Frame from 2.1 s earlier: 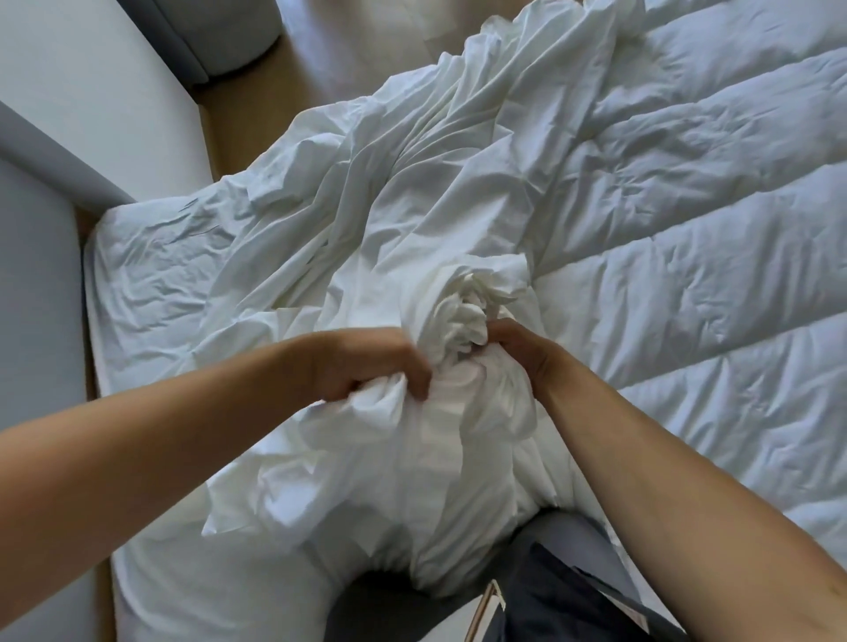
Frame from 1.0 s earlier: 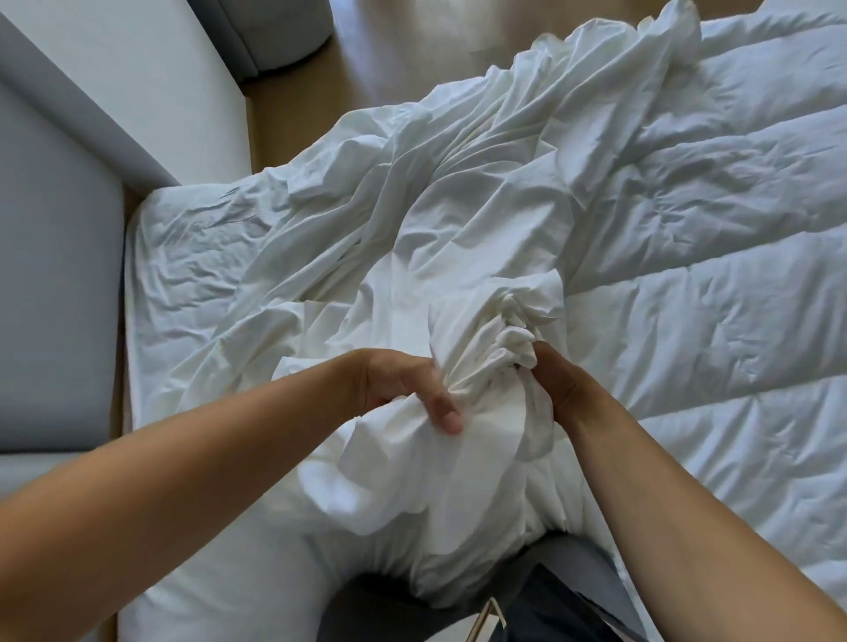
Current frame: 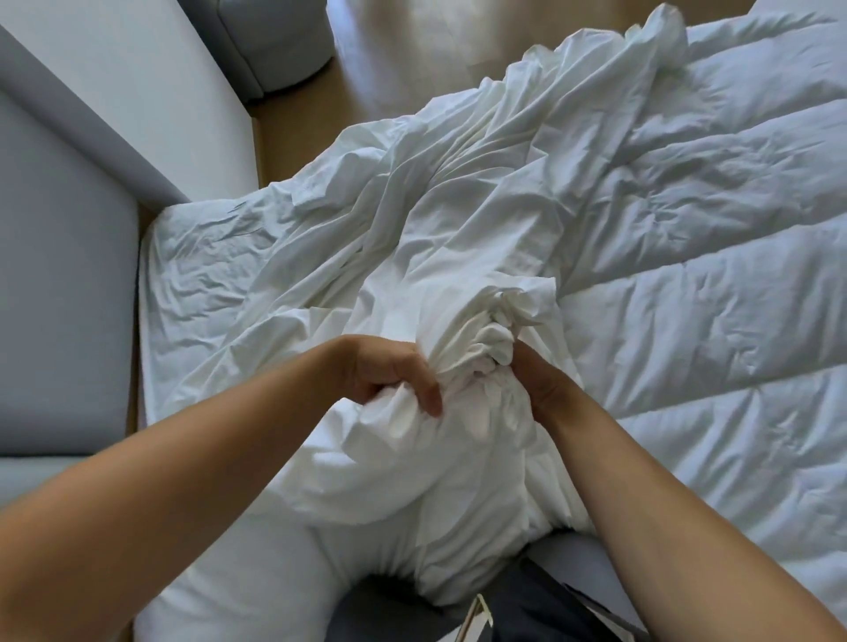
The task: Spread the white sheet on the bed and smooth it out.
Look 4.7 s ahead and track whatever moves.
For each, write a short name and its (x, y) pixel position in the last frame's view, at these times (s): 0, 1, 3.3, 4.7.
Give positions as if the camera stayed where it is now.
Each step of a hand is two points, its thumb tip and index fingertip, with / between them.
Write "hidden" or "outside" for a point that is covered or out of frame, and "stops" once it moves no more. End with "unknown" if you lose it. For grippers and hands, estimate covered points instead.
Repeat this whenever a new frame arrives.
left hand: (427, 418)/(443, 422) (440, 424)/(462, 420) (411, 415)/(444, 397) (352, 460)/(366, 422)
right hand: (453, 343)/(479, 342) (468, 334)/(478, 327) (454, 355)/(458, 344) (432, 488)/(440, 450)

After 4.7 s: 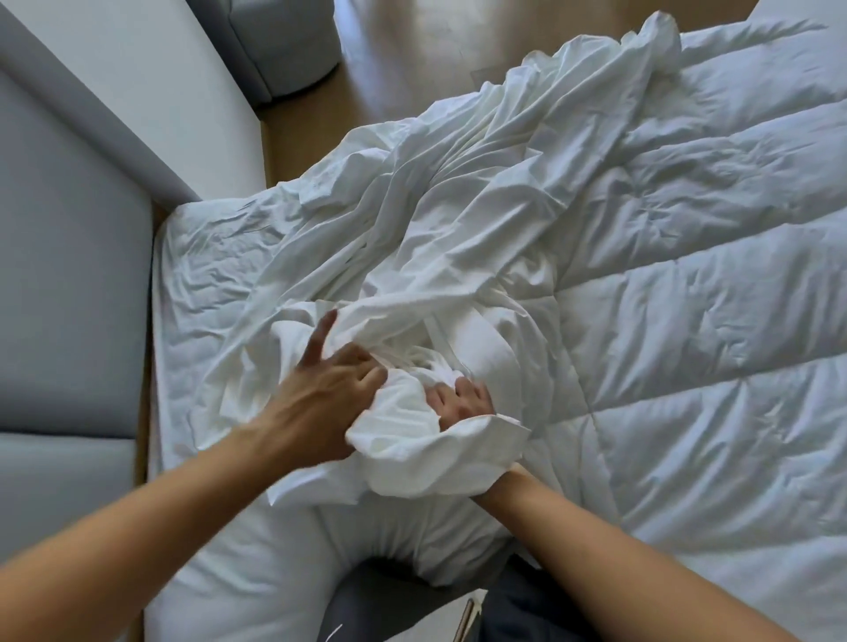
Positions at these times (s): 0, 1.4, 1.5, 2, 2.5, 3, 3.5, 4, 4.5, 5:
white sheet (duvet cover): (423, 271) (403, 292) (394, 297) (376, 319) (370, 360) (349, 411) (386, 379) (423, 355) (415, 330) (393, 311)
white quilted duvet: (708, 311) (708, 311) (708, 311) (708, 311) (708, 311) (603, 543) (736, 438) (733, 477) (712, 417) (638, 403)
left hand: (354, 431)/(368, 398) (397, 439)/(405, 432) (402, 446)/(404, 444) (384, 464)/(361, 441) (373, 488)/(365, 485) (383, 511)/(376, 490) (402, 518)/(390, 491) (425, 514)/(413, 503) (413, 497)/(400, 474) (368, 472)/(366, 455)
right hand: (428, 462)/(437, 428) (413, 422)/(409, 424) (419, 406)/(414, 412) (404, 469)/(399, 455) outside/(446, 614) (459, 626)/(461, 598) (589, 432)/(608, 434) (512, 559)/(507, 504) (489, 467)/(491, 457) (412, 485)/(424, 471)

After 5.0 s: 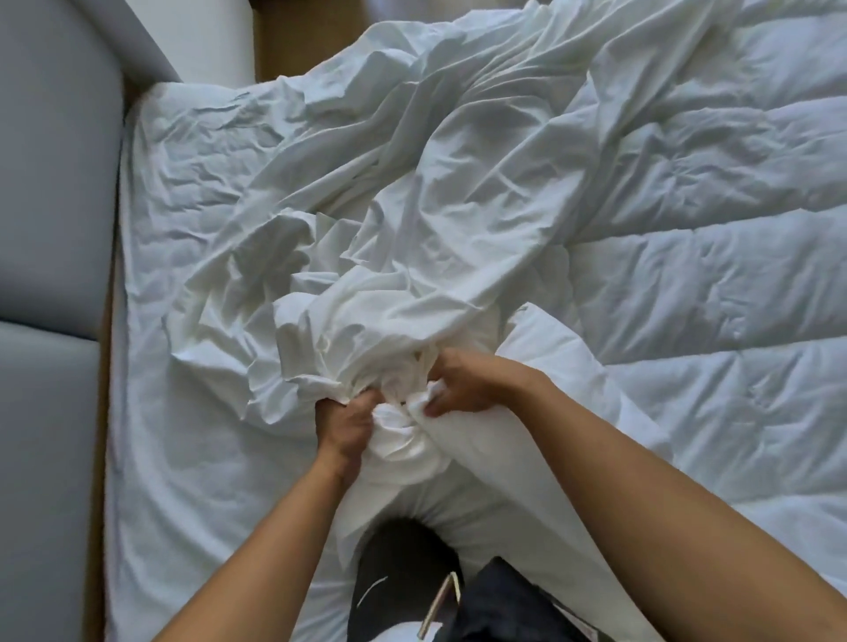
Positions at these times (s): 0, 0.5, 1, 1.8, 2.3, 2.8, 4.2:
white sheet (duvet cover): (423, 225) (403, 240) (406, 246) (404, 254) (416, 242) (452, 255) (534, 371)
white quilted duvet: (708, 338) (684, 344) (693, 358) (684, 358) (716, 365) (842, 452) outside
left hand: (378, 394)/(374, 378) (390, 401)/(383, 379) (391, 411)/(392, 391) (365, 415)/(380, 414) (367, 439)/(372, 427) (402, 407)/(405, 402) (390, 583)/(390, 541)
right hand: (424, 411)/(438, 399) (394, 386)/(396, 380) (401, 395)/(407, 380) (423, 377)/(419, 376) (468, 345)/(469, 343) (386, 449)/(437, 378) (627, 518)/(649, 467)

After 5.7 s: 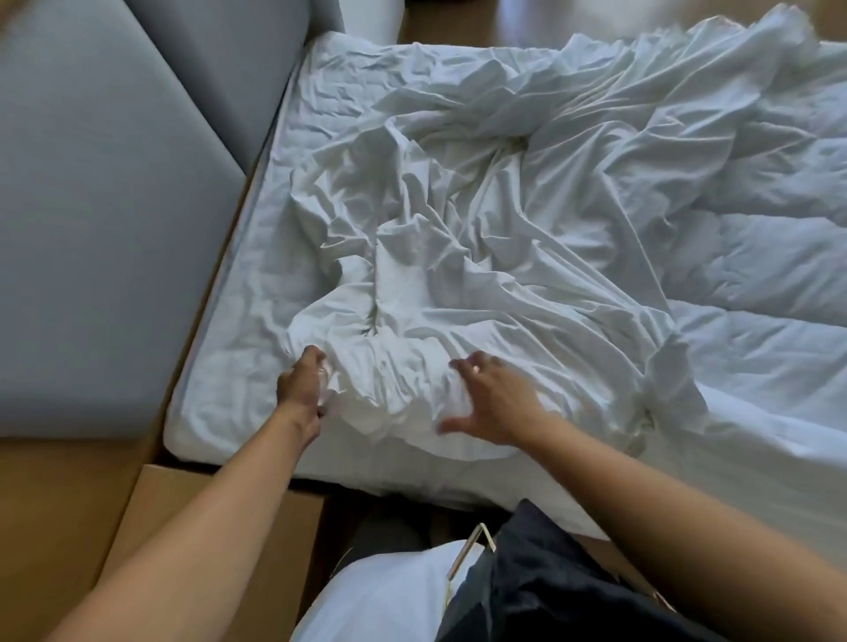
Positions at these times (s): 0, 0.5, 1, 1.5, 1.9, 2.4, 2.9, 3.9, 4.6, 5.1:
white sheet (duvet cover): (510, 232) (478, 231) (474, 230) (503, 228) (544, 237) (528, 232) (517, 242) (512, 243) (521, 233) (525, 237)
left hand: (323, 355)/(324, 365) (301, 368)/(297, 356) (324, 346)/(304, 333) (333, 383)/(340, 364) (390, 357)/(347, 349) (348, 349)/(329, 355) (322, 409)/(316, 386) (334, 387)/(326, 398) (358, 396)/(360, 376) (385, 384)/(380, 380)
right hand: (441, 421)/(458, 371) (500, 429)/(521, 422) (352, 383)/(363, 364) (405, 344)/(399, 353) (409, 356)/(409, 369) (407, 359)/(401, 376) (398, 355)/(399, 368) (394, 351)/(395, 366) (446, 382)/(465, 384) (397, 364)/(400, 376)

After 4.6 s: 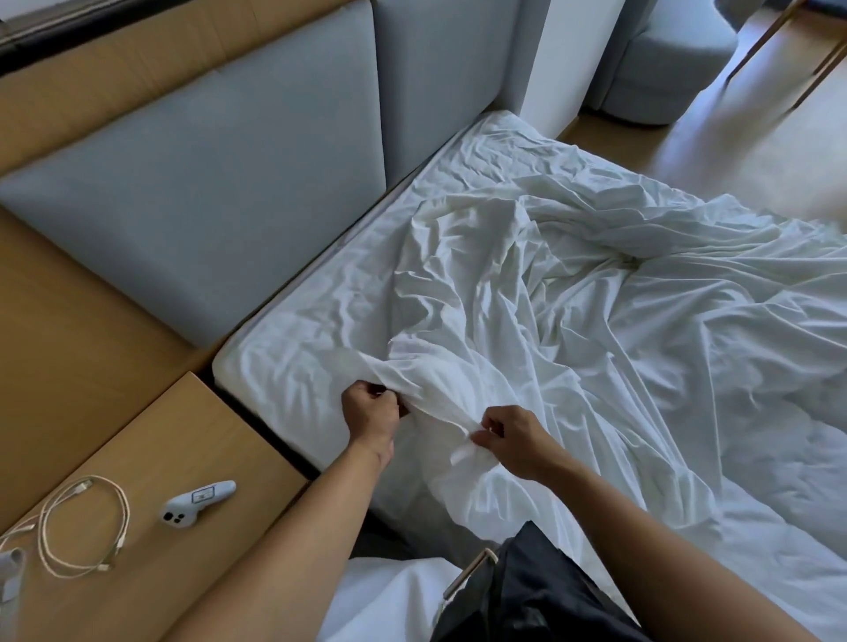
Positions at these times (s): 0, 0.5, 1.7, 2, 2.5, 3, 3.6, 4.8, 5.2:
white sheet (duvet cover): (602, 338) (605, 343) (606, 338) (604, 338) (599, 331) (603, 330) (616, 332) (616, 331) (612, 323)
left hand: (393, 403)/(404, 387) (422, 404)/(421, 398) (431, 421)/(428, 419) (418, 422)/(415, 424) (445, 453)/(447, 450) (399, 394)/(399, 391) (431, 382)/(436, 382) (435, 373)/(436, 391) (430, 399)/(416, 429)
right hand: (472, 433)/(489, 442) (439, 394)/(436, 407) (479, 394)/(481, 394) (425, 405)/(418, 416) (435, 351)/(442, 388) (429, 362)/(441, 394) (435, 388)/(439, 400) (450, 368)/(453, 400) (477, 340)/(475, 372)

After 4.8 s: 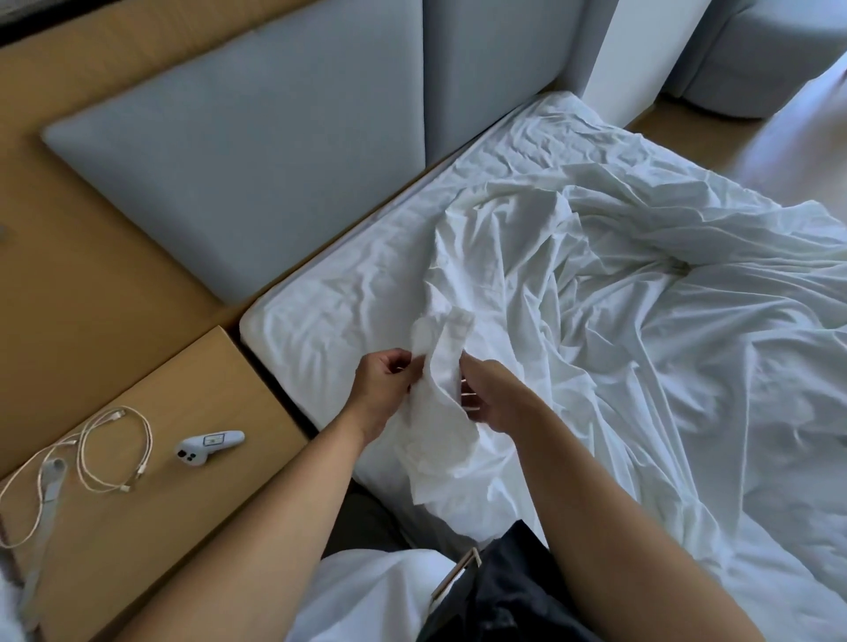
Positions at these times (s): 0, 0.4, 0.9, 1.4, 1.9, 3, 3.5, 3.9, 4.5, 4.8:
white sheet (duvet cover): (629, 338) (625, 328) (633, 334) (634, 336) (582, 328) (589, 419) (607, 450) (593, 454) (653, 505) (683, 540)
left hand: (427, 356)/(426, 374) (419, 381)/(400, 409) (442, 364)/(450, 360) (402, 357)/(413, 347) (362, 367)/(363, 371) (508, 517)/(521, 493) (503, 530)/(515, 488) (588, 595)/(617, 566) (571, 592)/(582, 577) outside
right hand: (446, 354)/(447, 387) (479, 329)/(471, 361) (472, 325)/(460, 371) (467, 356)/(477, 391) (398, 390)/(409, 384) (626, 607)/(683, 621) outside outside outside outside

